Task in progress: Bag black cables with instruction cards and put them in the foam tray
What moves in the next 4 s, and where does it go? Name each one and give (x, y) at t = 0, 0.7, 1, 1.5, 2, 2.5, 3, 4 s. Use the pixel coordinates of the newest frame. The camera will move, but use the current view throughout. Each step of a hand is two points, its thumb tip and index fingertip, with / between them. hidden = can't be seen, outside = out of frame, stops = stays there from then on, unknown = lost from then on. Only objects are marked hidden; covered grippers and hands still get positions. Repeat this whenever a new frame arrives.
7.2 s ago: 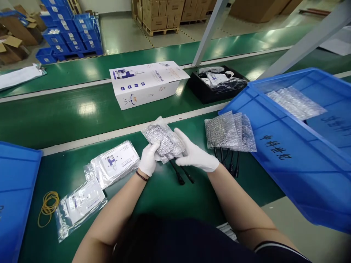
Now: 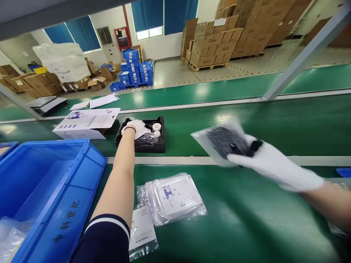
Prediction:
bubble-wrapped adapter with black cable: (222, 142) (158, 116) (166, 121) (173, 120) stops
bagged instruction card: (142, 131) (159, 134) (168, 131) (186, 134) (206, 128) (240, 126) (282, 134) (282, 134)
bagged instruction card: (177, 194) (177, 194) (177, 194) (177, 194) (177, 194) (177, 194) (180, 194) (249, 209)
left hand: (148, 126)/(144, 126) (158, 120)/(156, 124) (161, 113)/(157, 114) (172, 145)/(170, 134) (177, 141)/(174, 137) (179, 154)/(177, 147) (176, 170)/(177, 161) (236, 202)/(238, 195)
right hand: (224, 155)/(224, 143) (162, 117)/(159, 115) (166, 125)/(168, 117) (182, 135)/(180, 128) (211, 125)/(200, 126) (228, 127)/(223, 121) (193, 187)/(193, 179) outside/(345, 210)

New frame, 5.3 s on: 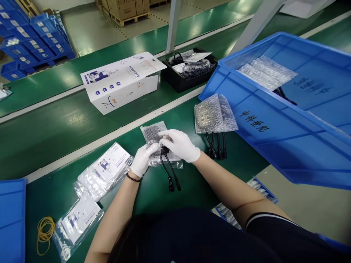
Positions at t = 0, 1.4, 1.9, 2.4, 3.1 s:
bubble-wrapped adapter with black cable: (155, 137) (177, 123) (159, 132) (156, 132) (159, 132)
bagged instruction card: (167, 157) (159, 150) (170, 138) stops
left hand: (159, 145)/(161, 142) (152, 140)/(156, 136) (145, 140)/(149, 133) (146, 141)/(150, 138) (153, 143)/(154, 144)
right hand: (162, 139)/(158, 134) (166, 138)/(163, 140) (160, 158)/(151, 161) (160, 166)/(154, 166) (155, 178)/(156, 173)

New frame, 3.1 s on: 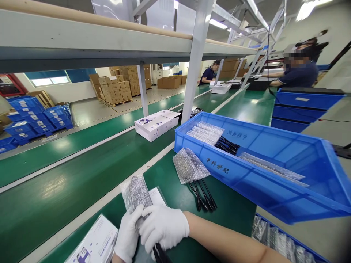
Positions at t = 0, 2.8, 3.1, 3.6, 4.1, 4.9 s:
bubble-wrapped adapter with black cable: (137, 196) hidden (57, 179) hidden hidden (66, 181)
bagged instruction card: (156, 199) (32, 204) (46, 194) (35, 205) (46, 199) (71, 186)
bagged instruction card: (96, 243) (96, 243) (96, 243) (96, 243) (96, 243) (100, 237)
left hand: (142, 205)/(144, 206) (45, 189)/(44, 191) (58, 179)/(53, 185) (69, 176)/(71, 177) (47, 163)/(54, 156) outside

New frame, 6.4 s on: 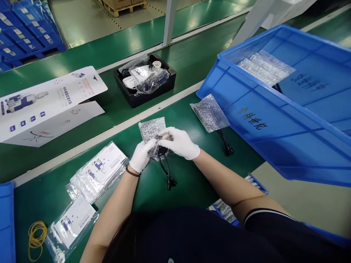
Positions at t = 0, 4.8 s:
bubble-wrapped adapter with black cable: (153, 134) (166, 143)
right hand: (159, 142)/(159, 136) (164, 155)/(149, 151)

